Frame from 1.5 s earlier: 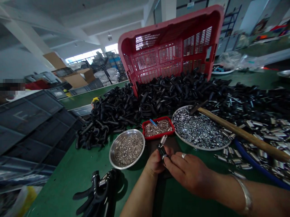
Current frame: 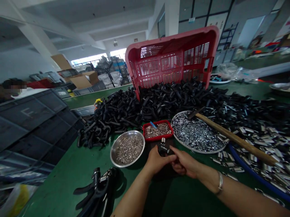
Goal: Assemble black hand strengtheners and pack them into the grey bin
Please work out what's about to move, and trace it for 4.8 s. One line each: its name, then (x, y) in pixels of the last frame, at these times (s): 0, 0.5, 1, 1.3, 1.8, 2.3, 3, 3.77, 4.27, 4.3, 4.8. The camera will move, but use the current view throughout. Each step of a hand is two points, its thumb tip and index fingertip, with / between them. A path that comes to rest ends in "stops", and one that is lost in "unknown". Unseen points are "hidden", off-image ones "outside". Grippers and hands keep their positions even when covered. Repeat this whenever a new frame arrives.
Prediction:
wooden-handled hammer: (227, 133) (227, 133) (218, 128) (222, 128) (208, 153) (205, 150) (196, 160) (220, 137) (213, 137) stops
black hand strengthener with spring: (165, 151) (168, 153) (168, 154) (168, 154) (168, 154) (169, 154) (166, 156) (163, 153) (174, 156) stops
left hand: (173, 155)/(167, 150) (173, 163)/(167, 149) (155, 133)/(156, 132) (155, 130)/(155, 128) (168, 144)/(167, 144) (170, 147)/(168, 147) (173, 164)/(163, 150) (172, 162)/(157, 149) (136, 129)/(135, 130) (132, 127)/(131, 127) (128, 118)/(122, 120)
right hand: (172, 147)/(172, 165) (174, 152)/(172, 149) (221, 132)/(220, 126) (222, 132)/(224, 127) (207, 157)/(206, 149) (210, 163)/(209, 151) (212, 174)/(199, 158) (221, 143)/(219, 139) (173, 144)/(173, 147) stops

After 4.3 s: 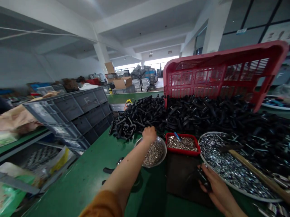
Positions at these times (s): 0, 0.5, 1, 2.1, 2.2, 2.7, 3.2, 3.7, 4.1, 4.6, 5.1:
black hand strengthener with spring: (202, 177) (201, 176) (204, 178) (198, 176) (198, 176) (191, 176) (189, 174) (192, 171) (191, 170) (189, 175) (189, 175)
black plastic handle: hidden hidden (161, 121) (188, 166) (188, 166) (184, 167) (185, 167) hidden hidden hidden hidden
left hand: (158, 133)/(156, 132) (153, 123)/(147, 124) (157, 115)/(160, 117) (190, 162)/(191, 167) (190, 161)/(191, 168) (186, 162)/(186, 170) (186, 164)/(188, 174) (205, 183)/(184, 154) (202, 184)/(184, 154) (186, 154)/(180, 146) (182, 147)/(180, 145)
right hand: (202, 164)/(200, 167) (200, 164)/(199, 166) (205, 164)/(201, 167) (198, 171)/(199, 174) (197, 172)/(197, 174) (190, 173)/(189, 174) (188, 175)/(187, 174) (191, 158)/(188, 163) (193, 145)/(192, 149) (188, 141)/(188, 141) (190, 147)/(190, 145)

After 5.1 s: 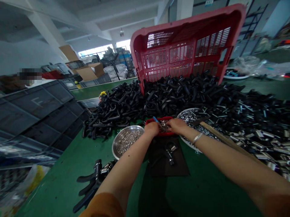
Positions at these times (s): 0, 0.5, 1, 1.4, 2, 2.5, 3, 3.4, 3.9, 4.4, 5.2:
wooden-handled hammer: (229, 142) (229, 142) (229, 142) (229, 142) (229, 142) (229, 142) (229, 142) (229, 142) (225, 142) (222, 148) (205, 161)
left hand: (161, 131)/(160, 129) (158, 127)/(157, 127) (163, 146)/(165, 145) (164, 145)/(166, 145) (166, 146)/(166, 146) (165, 146)/(166, 146) (166, 148)/(166, 148) (175, 171)/(167, 148) (174, 170)/(165, 143) stops
right hand: (169, 129)/(168, 127) (167, 128)/(167, 127) (171, 127)/(170, 128) (185, 144)/(181, 143) (180, 146)/(178, 145) (180, 145)/(179, 143) (179, 144)/(178, 143) (178, 147)/(173, 145) (207, 141)/(207, 135) (221, 156)/(217, 142) (214, 173)/(204, 154)

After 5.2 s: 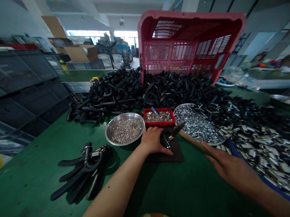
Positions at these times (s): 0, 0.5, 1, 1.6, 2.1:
wooden-handled hammer: (202, 148) (217, 140) (231, 132) stops
small blue-handled tool: (155, 112) (155, 112) (155, 112) (155, 112) (178, 120)
left hand: (173, 156)/(164, 130) (174, 152)/(166, 135) (166, 125)/(162, 140) (164, 135)/(160, 127) (162, 135)/(159, 128)

